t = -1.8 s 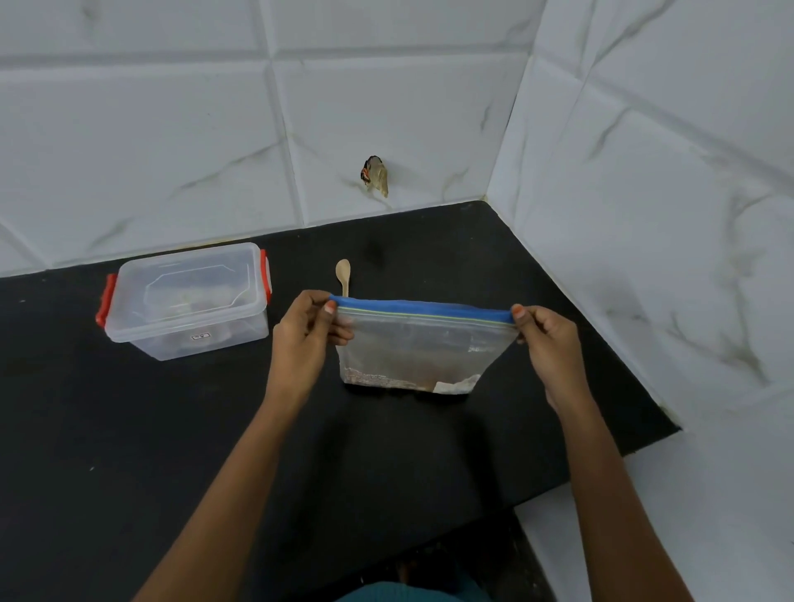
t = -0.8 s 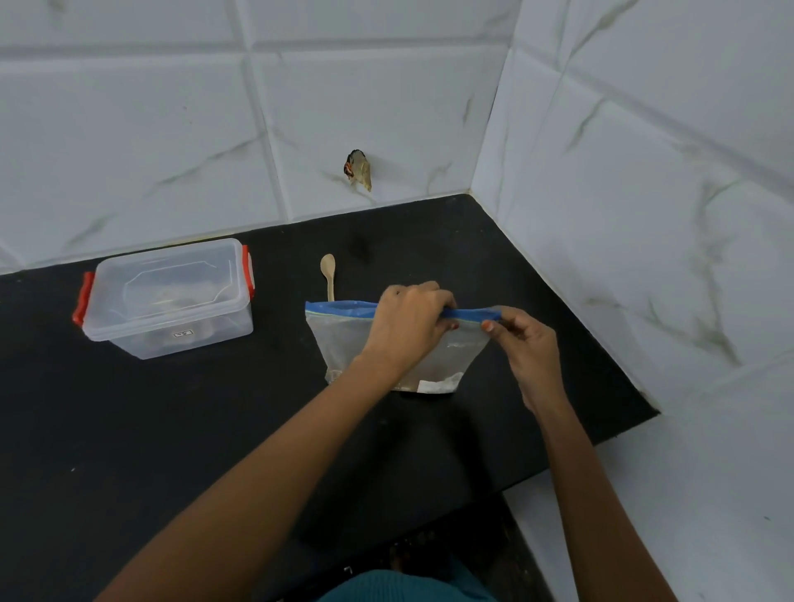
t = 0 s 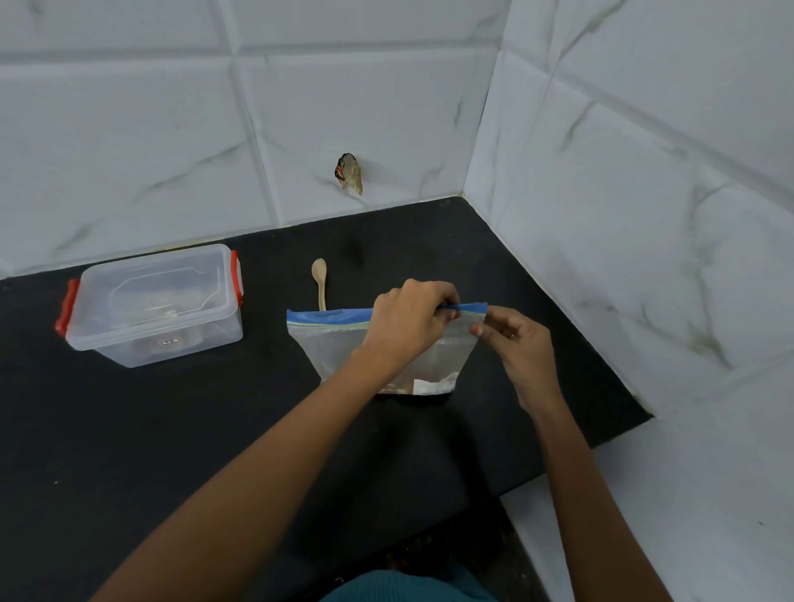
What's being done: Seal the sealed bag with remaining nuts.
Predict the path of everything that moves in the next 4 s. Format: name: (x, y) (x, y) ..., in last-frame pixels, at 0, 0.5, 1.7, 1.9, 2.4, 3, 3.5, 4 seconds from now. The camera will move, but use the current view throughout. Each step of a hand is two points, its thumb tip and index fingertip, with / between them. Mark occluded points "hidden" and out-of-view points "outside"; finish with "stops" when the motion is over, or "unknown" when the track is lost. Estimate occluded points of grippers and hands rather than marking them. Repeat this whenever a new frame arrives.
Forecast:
left hand: (454, 300)/(455, 297) (455, 305)/(457, 299) (447, 316)/(445, 307) (448, 321)/(447, 303) (427, 310)/(428, 302) (396, 314)/(393, 308) (380, 322)/(385, 289) (369, 316)/(369, 302)
right hand: (472, 326)/(474, 305) (473, 315)/(472, 304) (462, 324)/(459, 307) (462, 321)/(461, 310) (446, 324)/(446, 293) (430, 322)/(434, 288) (422, 309)/(417, 298) (384, 314)/(383, 294)

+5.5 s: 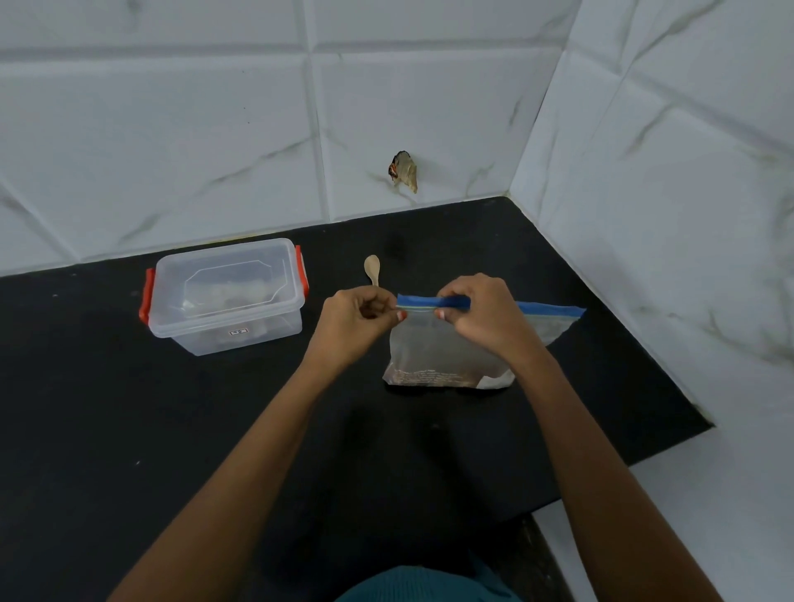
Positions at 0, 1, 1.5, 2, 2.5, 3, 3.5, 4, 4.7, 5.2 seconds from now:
left hand: (401, 312)/(401, 303) (403, 303)/(404, 291) (408, 307)/(402, 285) (398, 301)/(396, 286) (424, 304)/(418, 280) (420, 298)/(415, 284) (450, 295)/(451, 287) (448, 299)/(449, 288) (443, 301)/(443, 289) (447, 303)/(449, 299)
right hand: (437, 305)/(429, 293) (420, 309)/(414, 285) (420, 297)/(412, 288) (438, 303)/(431, 282) (437, 301)/(428, 289) (463, 305)/(459, 290) (461, 307)/(456, 290) (494, 305)/(487, 289) (522, 308)/(516, 293) (528, 312)/(539, 295)

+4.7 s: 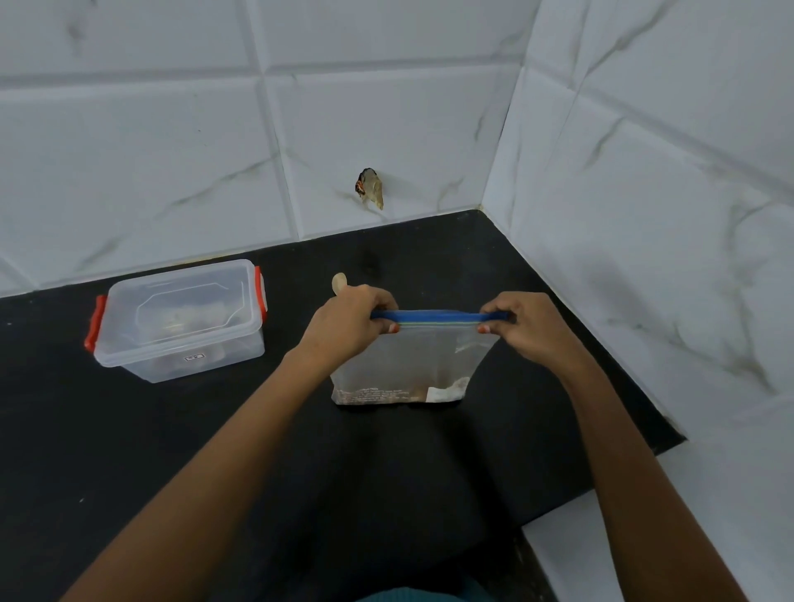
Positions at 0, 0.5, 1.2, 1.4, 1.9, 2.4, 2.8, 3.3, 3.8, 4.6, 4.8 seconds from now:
clear zip bag of nuts with blue seal: (408, 357) (407, 360) (397, 380) (400, 383) (405, 386) (405, 390) (407, 392) (404, 400) (406, 404) (403, 412) (403, 414)
left hand: (396, 322)/(397, 309) (399, 324)/(402, 320) (411, 344)/(408, 341) (408, 365)/(407, 345) (394, 350)/(400, 344) (411, 386)/(404, 359) (397, 374)/(403, 358) (382, 378)/(383, 367) (381, 399)/(384, 376) (363, 394)/(366, 390) (366, 398)/(359, 390)
right hand: (479, 326)/(474, 310) (484, 330)/(494, 312) (431, 361)/(424, 345) (433, 359)/(425, 345) (428, 360)/(423, 357) (424, 389)/(426, 364) (429, 373)/(426, 366) (429, 379)/(433, 377) (430, 400)/(429, 385) (433, 392)/(435, 385) (430, 395)/(435, 395)

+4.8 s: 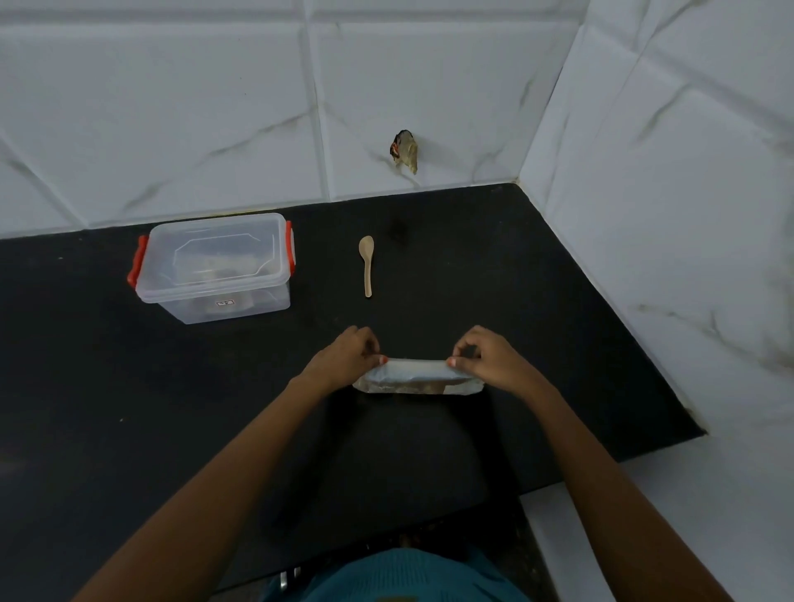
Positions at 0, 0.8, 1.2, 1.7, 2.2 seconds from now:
clear zip bag of nuts with blue seal: (418, 376) (417, 380) (426, 336) (436, 263) (427, 255)
left hand: (383, 357)/(378, 349) (379, 356)/(361, 360) (397, 303)/(387, 302) (417, 225)/(395, 222) (418, 214)/(400, 211)
right hand: (447, 360)/(452, 360) (449, 366)/(452, 364) (466, 333)/(465, 337) (472, 268)/(469, 274) (442, 253)/(444, 266)

